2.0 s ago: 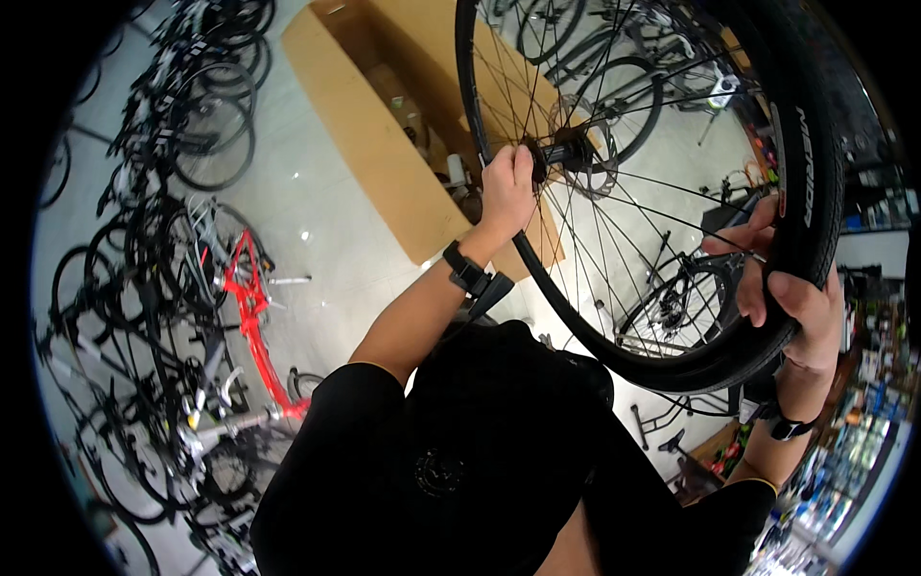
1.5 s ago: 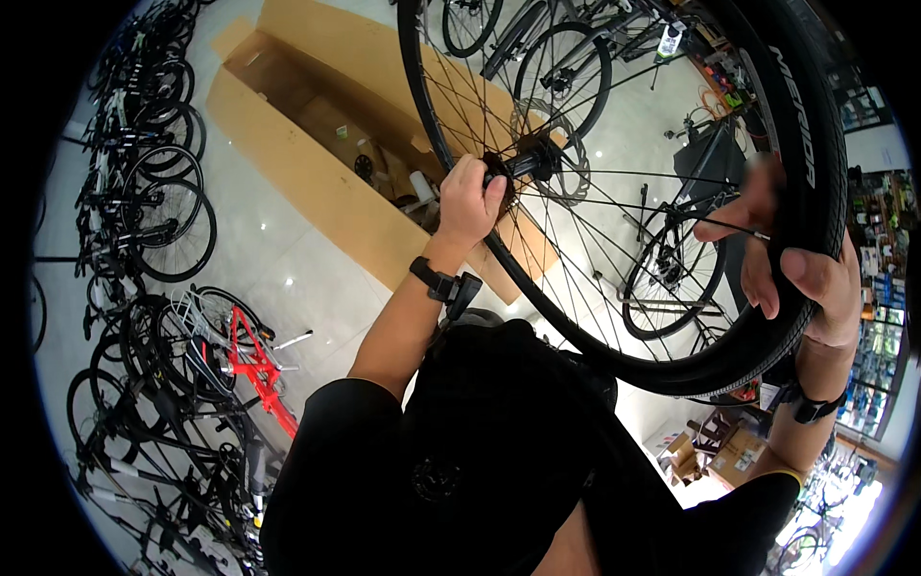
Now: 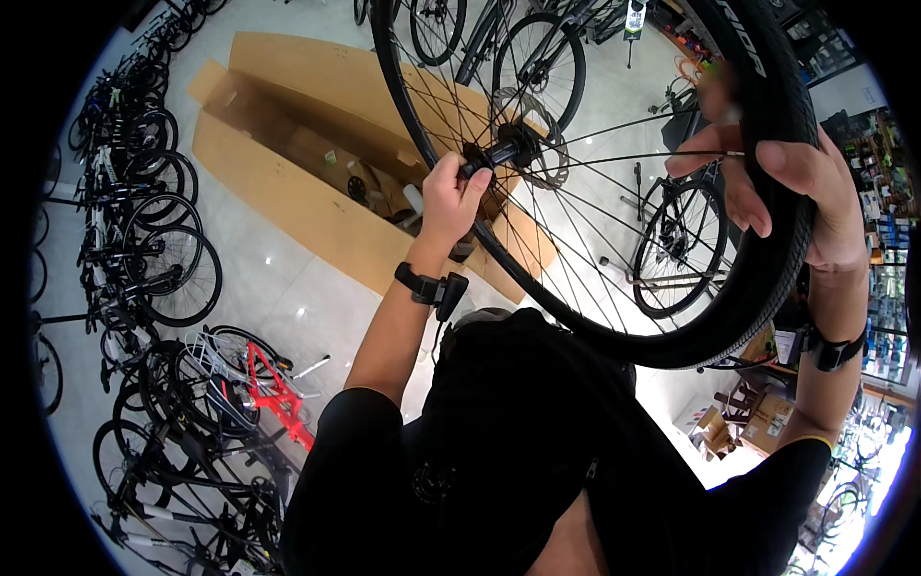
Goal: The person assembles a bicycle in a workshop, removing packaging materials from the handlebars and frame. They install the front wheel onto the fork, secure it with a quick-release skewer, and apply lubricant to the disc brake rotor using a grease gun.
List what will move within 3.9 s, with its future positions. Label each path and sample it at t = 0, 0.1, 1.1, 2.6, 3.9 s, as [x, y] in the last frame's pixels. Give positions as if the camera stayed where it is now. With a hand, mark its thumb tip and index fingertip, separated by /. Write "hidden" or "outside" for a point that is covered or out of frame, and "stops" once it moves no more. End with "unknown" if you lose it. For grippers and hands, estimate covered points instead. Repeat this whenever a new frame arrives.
left hand: [489, 168]/[467, 179] [490, 170]/[469, 182] [514, 180]/[468, 179] [477, 161]/[473, 187] [488, 176]/[467, 173]
right hand: [766, 143]/[697, 103] [768, 143]/[700, 102] [782, 143]/[716, 102] [777, 128]/[712, 90] [775, 191]/[728, 120]

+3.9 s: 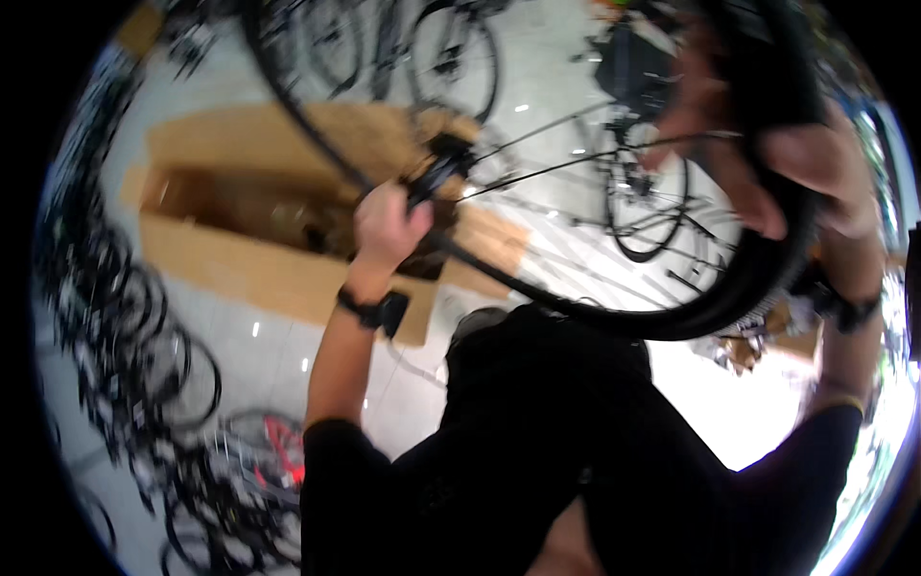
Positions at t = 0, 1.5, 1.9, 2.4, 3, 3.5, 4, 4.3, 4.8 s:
black bicycle wheel with disc rotor: [453, 161] [841, 276] [825, 204] [803, 138] [812, 93] [829, 85] [842, 103] stops
left hand: [429, 198]/[407, 202] [807, 249]/[797, 257] [792, 196]/[788, 197] [796, 161]/[794, 150] [791, 102]/[790, 97] [815, 79]/[817, 79] [832, 81]/[832, 81] [835, 74]/[833, 74] [834, 70]/[833, 72]
right hand: [763, 149]/[678, 66] [855, 386]/[853, 362] [860, 255]/[857, 243] [812, 125]/[809, 128] [826, 85]/[822, 86] [843, 137]/[843, 141] [828, 181]/[825, 185] [834, 177]/[831, 191] [832, 186]/[832, 193]

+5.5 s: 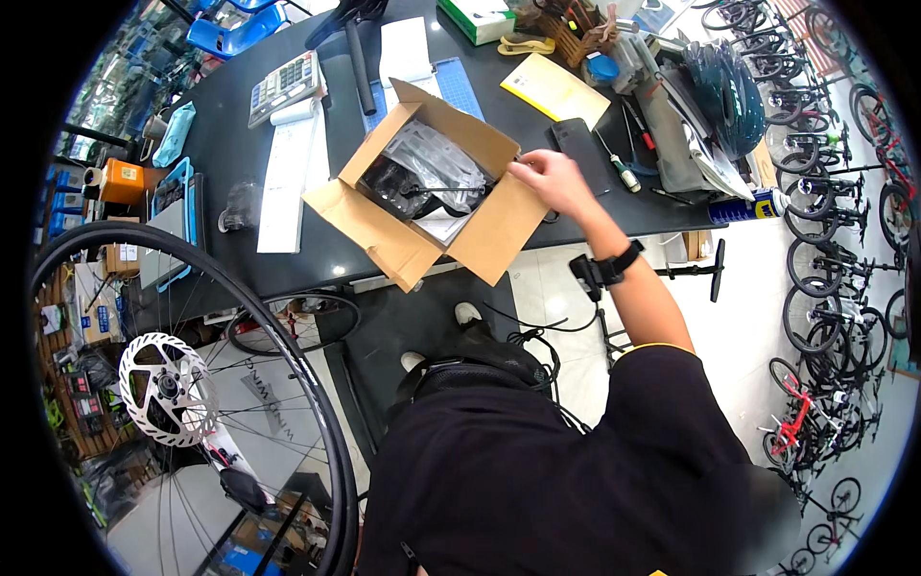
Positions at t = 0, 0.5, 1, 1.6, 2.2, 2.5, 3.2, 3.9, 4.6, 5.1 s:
black bicycle wheel with disc rotor: [170, 396] [175, 409] [166, 432] [163, 441] [162, 442] [159, 450] [174, 404] [174, 409] [166, 474] [209, 566]
green and white screwdriver: [620, 167] [631, 147] [222, 330] [194, 364] [186, 368] [187, 379] [442, 161] hidden hidden hidden
quick-release skewer: hidden hidden hidden hidden hidden hidden hidden [443, 195] [417, 120] [439, 132]
right hand: [518, 162]/[526, 164] [637, 165]/[645, 161] [274, 285]/[247, 267] [229, 326]/[210, 310] [206, 339]/[198, 321] [201, 364]/[195, 344] [458, 164]/[460, 147] [464, 208]/[457, 184] [437, 127]/[438, 127] [462, 138]/[446, 127]

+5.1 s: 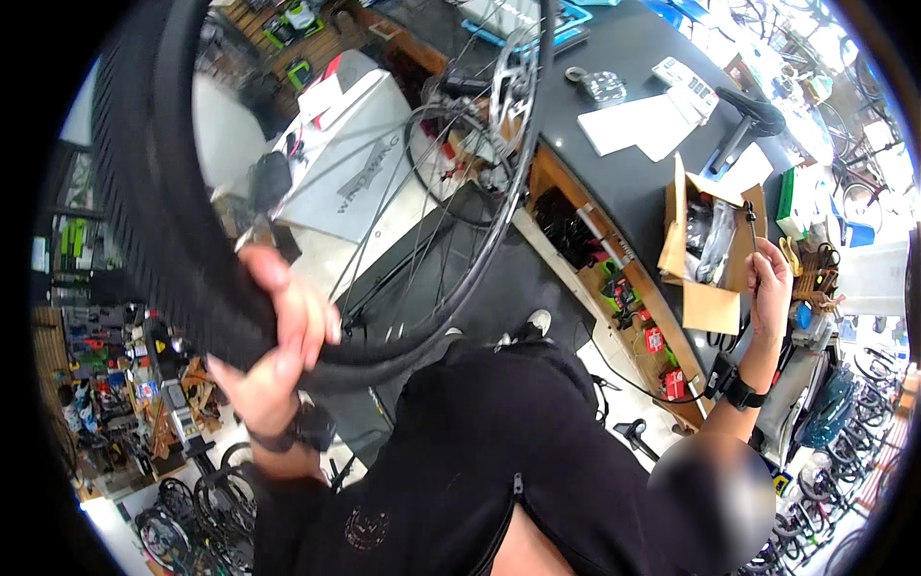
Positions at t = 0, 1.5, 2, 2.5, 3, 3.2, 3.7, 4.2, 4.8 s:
black bicycle wheel with disc rotor: [453, 101] [433, 322] [386, 359] stops
quick-release skewer: [753, 236] [502, 277] [386, 348] [392, 337] [396, 326] stops
small black skewer nut: [750, 210] [486, 232] hidden hidden hidden hidden hidden hidden hidden
left hand: [297, 361]/[272, 255] [451, 350]/[437, 339] [389, 362]/[381, 345] [388, 342]/[384, 336] [390, 329]/[387, 324] [388, 331]/[384, 328] [396, 335]/[389, 330] [402, 339]/[394, 331] [401, 331]/[386, 324]
right hand: [758, 253]/[755, 239] [510, 295]/[502, 286] [395, 352]/[402, 347] [401, 344]/[409, 334] [402, 336]/[411, 319] [415, 338]/[432, 334] [411, 331]/[427, 334] [412, 329]/[423, 322] [412, 331]/[422, 326]

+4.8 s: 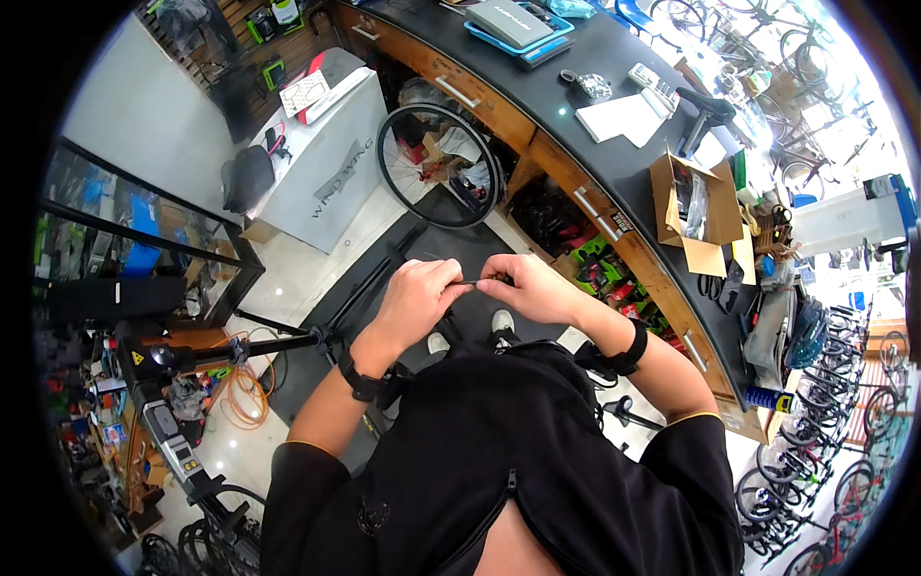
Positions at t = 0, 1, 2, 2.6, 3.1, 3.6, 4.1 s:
quick-release skewer: [469, 282] [478, 283] [473, 283] [481, 284] [487, 285] [461, 256] [464, 233]
small black skewer nut: hidden hidden hidden hidden hidden [517, 252] [480, 256]
left hand: [468, 290]/[453, 282] [475, 296]/[470, 285] [473, 298]/[470, 283] [489, 295]/[481, 274] [485, 294]/[484, 287] [462, 255]/[471, 261] [468, 237]/[475, 238]
right hand: [483, 287]/[488, 282] [485, 287]/[495, 283] [499, 272]/[506, 268] [499, 276]/[506, 272] [501, 282]/[509, 279] [514, 260]/[508, 262] [470, 273]/[475, 260]

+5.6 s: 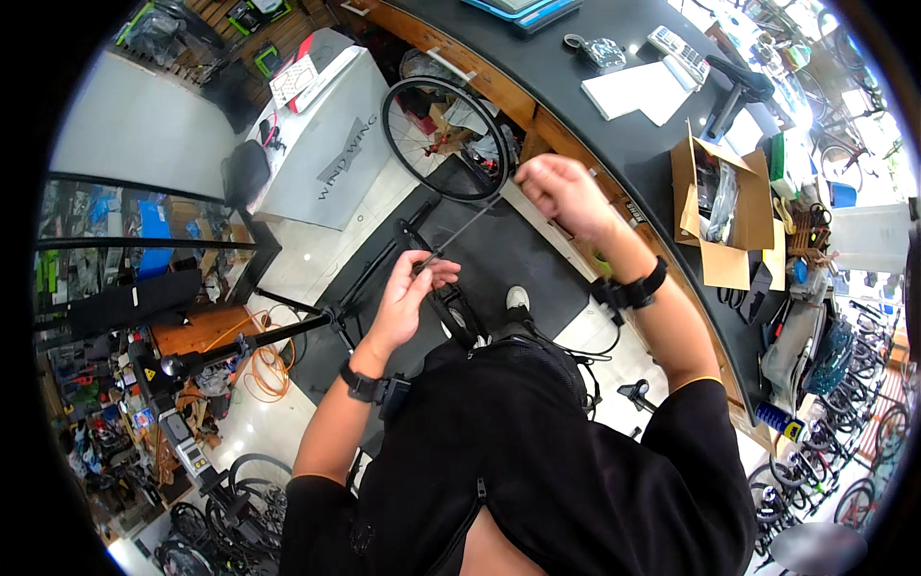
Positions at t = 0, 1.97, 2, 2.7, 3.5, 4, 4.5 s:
black bicycle wheel with disc rotor: [448, 297] [439, 296] [441, 296] [406, 244] [373, 273] [380, 285] [390, 286]
quick-release skewer: [459, 233] [578, 318] [582, 324] [549, 227] [449, 220] [441, 224] [423, 263]
left hand: [429, 269]/[436, 259] [446, 304]/[430, 299] [445, 301]/[427, 297] [400, 312]/[389, 291] [414, 455]/[367, 413] [432, 464]/[384, 428] [441, 470]/[397, 434]
right hand: [531, 163]/[521, 180] [586, 322]/[596, 324] [595, 331]/[606, 334] [541, 233]/[551, 235] [469, 206]/[476, 211] [459, 210]/[467, 213] [537, 120]/[527, 114]

